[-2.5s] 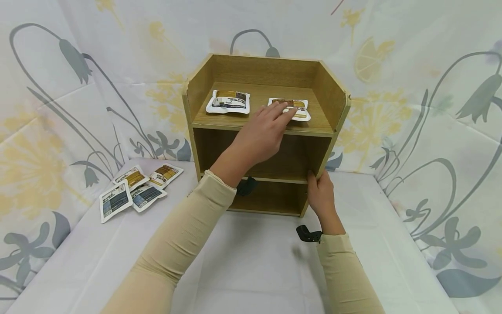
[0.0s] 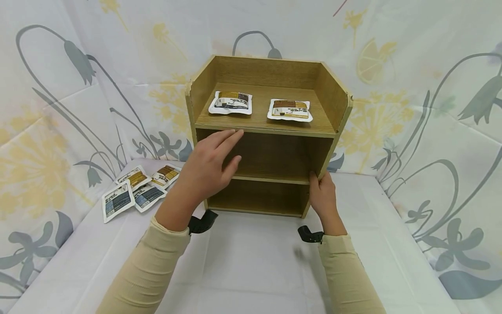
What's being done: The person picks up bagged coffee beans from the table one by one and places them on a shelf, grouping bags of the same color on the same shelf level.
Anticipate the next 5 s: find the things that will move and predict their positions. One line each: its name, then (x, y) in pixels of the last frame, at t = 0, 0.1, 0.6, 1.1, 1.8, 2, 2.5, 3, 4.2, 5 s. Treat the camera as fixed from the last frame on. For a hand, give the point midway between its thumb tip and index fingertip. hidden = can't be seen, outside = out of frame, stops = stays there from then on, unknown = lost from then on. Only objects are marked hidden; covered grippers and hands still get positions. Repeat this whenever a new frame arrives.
left hand: (244, 144) (242, 145) (234, 148) (219, 152) (198, 160) (194, 162) (185, 166) (171, 173) (166, 188) (164, 193)

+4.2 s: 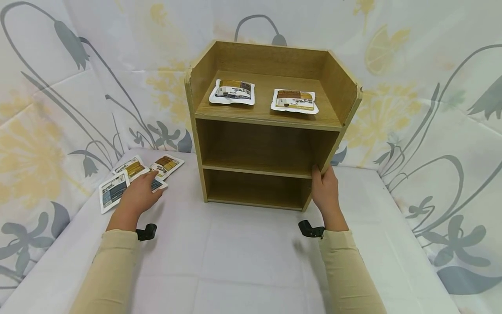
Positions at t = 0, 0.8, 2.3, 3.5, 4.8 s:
blue and white coffee bag: (147, 183) (147, 183) (151, 185) (155, 192) (160, 188)
left hand: (164, 181) (162, 185) (159, 191) (163, 199) (164, 186)

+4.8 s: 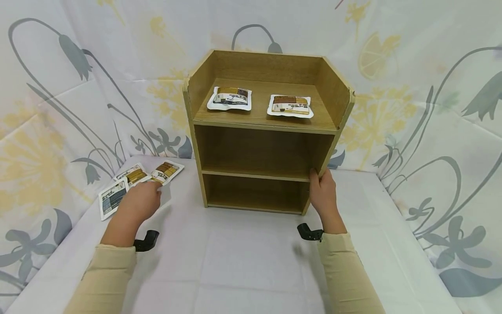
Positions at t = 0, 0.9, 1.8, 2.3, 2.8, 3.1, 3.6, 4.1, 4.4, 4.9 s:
blue and white coffee bag: (155, 189) (165, 192) (174, 187) (178, 183) (186, 176) (190, 173) (199, 170) (208, 169) (213, 168) (217, 168)
left hand: (165, 191) (170, 190) (175, 186) (179, 182) (184, 175) (188, 173) (196, 170) (206, 170) (210, 170) (216, 171)

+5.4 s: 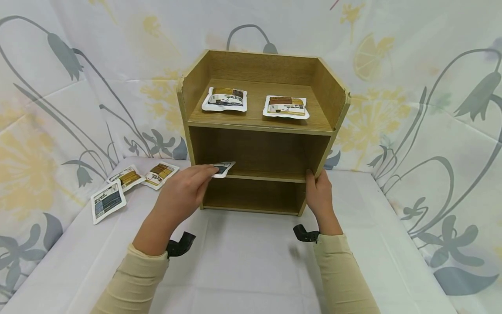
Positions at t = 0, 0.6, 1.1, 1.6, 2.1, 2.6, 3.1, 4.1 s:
blue and white coffee bag: (216, 170) (217, 169) (217, 168) (219, 165) (221, 160) (222, 157) stops
left hand: (216, 174) (222, 176) (224, 176) (226, 173) (227, 170) (229, 169) stops

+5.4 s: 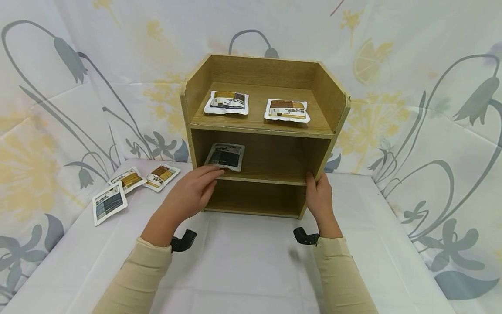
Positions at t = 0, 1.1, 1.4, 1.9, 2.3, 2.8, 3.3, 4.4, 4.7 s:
left hand: (223, 178) (202, 183) (196, 183) (187, 185) (180, 188) (171, 191) (162, 194) (142, 203) (136, 204)

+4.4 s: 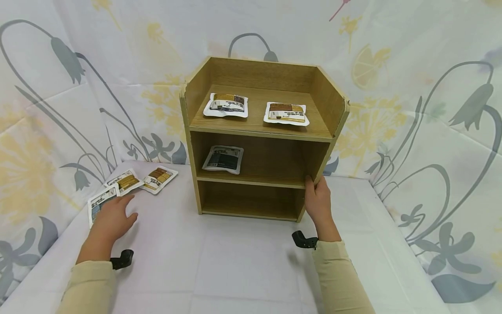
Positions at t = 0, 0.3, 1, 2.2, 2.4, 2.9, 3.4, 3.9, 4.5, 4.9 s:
blue and white coffee bag: (104, 206) (104, 206) (105, 204) (106, 203) (105, 204) (105, 203) (108, 203) (109, 204) (112, 203) (115, 203)
left hand: (139, 205) (133, 206) (125, 208) (115, 209) (114, 208) (110, 207) (107, 201) (103, 197) (105, 193) (107, 193)

